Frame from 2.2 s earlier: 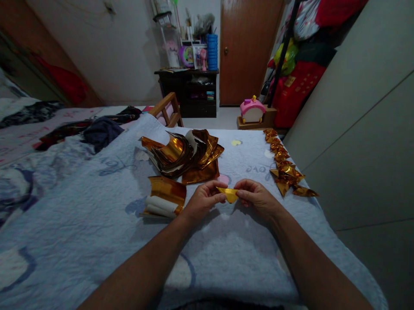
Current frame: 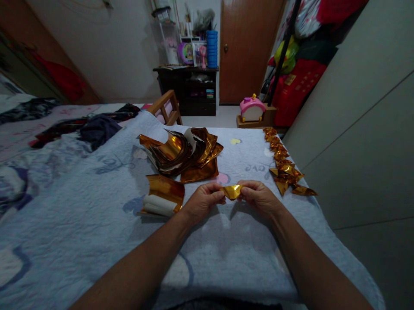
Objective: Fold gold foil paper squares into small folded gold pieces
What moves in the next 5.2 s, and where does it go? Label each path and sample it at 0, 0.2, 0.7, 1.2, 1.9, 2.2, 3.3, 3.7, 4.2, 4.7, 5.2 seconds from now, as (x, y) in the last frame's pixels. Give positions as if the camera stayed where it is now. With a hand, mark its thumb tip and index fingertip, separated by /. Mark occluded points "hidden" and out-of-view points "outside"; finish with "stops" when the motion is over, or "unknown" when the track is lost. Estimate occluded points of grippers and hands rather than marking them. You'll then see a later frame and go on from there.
right hand: (239, 191)/(235, 191) (239, 190)/(235, 191) (239, 191)/(239, 192) (239, 189)/(238, 191) (240, 194)/(240, 193) (240, 193)/(239, 194) (239, 182)/(237, 182) (238, 182)/(240, 185) (238, 185)/(240, 186) (235, 189)/(238, 190) (235, 189)/(237, 191)

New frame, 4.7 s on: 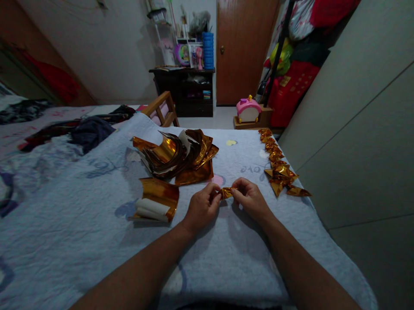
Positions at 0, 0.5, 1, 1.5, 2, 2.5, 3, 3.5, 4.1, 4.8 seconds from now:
folded gold foil piece: (226, 193) (225, 193) (225, 193) (224, 192) (221, 184) (224, 189) (223, 193) stops
left hand: (222, 197)/(223, 194) (220, 196)/(222, 195) (219, 196)/(221, 196) (217, 193)/(220, 193) (212, 188)/(213, 187) (217, 196)/(217, 189) (218, 187)/(214, 195) stops
right hand: (230, 191)/(232, 192) (230, 192)/(232, 194) (229, 193)/(230, 195) (229, 193)/(228, 191) (232, 189)/(230, 182) (232, 188)/(234, 187) (229, 193)/(227, 188) (227, 193)/(232, 197) stops

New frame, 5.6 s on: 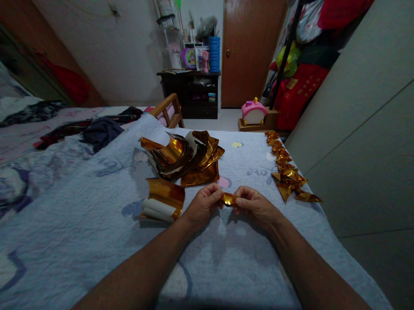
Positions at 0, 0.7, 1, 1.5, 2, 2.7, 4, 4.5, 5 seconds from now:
folded gold foil piece: (228, 199) (230, 199) (231, 198) (232, 190) (234, 193) (237, 194) (273, 167) stops
left hand: (224, 190)/(220, 198) (224, 189)/(220, 197) (226, 192)/(221, 196) (223, 198)/(227, 200) (223, 200)/(230, 201) (223, 198)/(230, 196) (223, 200)/(228, 186) (223, 201)/(229, 190) (223, 201)/(229, 199)
right hand: (236, 201)/(238, 201) (238, 201)/(238, 200) (237, 195)/(238, 193) (239, 192)/(237, 182) (240, 189)/(241, 189) (240, 191)/(244, 191) (280, 178)/(280, 175) (274, 175)/(282, 165) (260, 181)/(260, 177)

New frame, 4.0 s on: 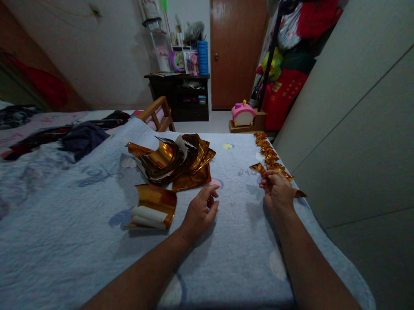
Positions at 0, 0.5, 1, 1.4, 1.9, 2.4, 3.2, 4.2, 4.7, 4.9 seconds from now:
left hand: (215, 202)/(220, 188) (216, 203)/(220, 191) (216, 203)/(222, 201) (213, 202)/(220, 199) (199, 197)/(201, 195) (161, 201)/(164, 202) (165, 201)/(168, 198) (175, 199)/(173, 190) (175, 195)/(171, 196) (174, 195)/(172, 192)
right hand: (268, 177)/(268, 174) (263, 175)/(269, 164) (250, 181)/(250, 177) (240, 185)/(241, 182) (238, 187)/(236, 186) (238, 180)/(240, 169) (244, 179)/(250, 167) (242, 185)/(243, 176) stops

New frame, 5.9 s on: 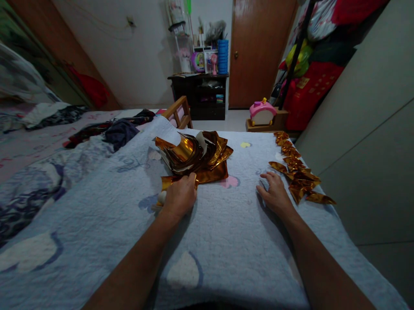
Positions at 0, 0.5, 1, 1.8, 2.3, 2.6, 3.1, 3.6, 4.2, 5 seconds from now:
gold foil square with white back: (176, 185) (176, 184) (236, 189) (239, 208) (240, 209) (238, 201) stops
left hand: (189, 186)/(193, 183) (188, 183)/(193, 184) (216, 189)/(226, 189) (228, 198)/(235, 193) (230, 202)/(238, 202) (232, 205)/(239, 204) (232, 190)/(236, 197) (232, 198)/(233, 201) (229, 194)/(231, 199) (226, 192)/(227, 197)
right hand: (259, 185)/(259, 176) (258, 185)/(258, 176) (250, 188)/(241, 178) (247, 209)/(241, 207) (250, 214)/(241, 208) (248, 207)/(250, 208) (247, 201)/(251, 205) (247, 198)/(249, 199) (247, 200)/(247, 192) (247, 200)/(245, 200)

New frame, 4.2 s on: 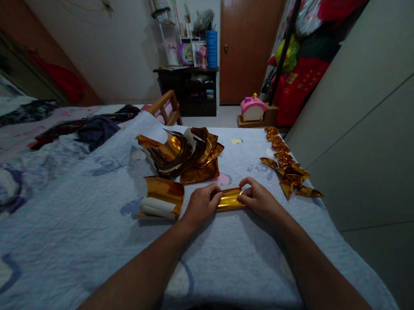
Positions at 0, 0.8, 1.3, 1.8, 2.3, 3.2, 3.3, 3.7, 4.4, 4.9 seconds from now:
left hand: (220, 194)/(223, 198) (218, 191)/(219, 196) (220, 194)/(222, 196) (225, 204)/(229, 201) stops
right hand: (239, 199)/(239, 190) (239, 198)/(237, 198) (239, 197)/(235, 198) (240, 197)/(234, 194) stops

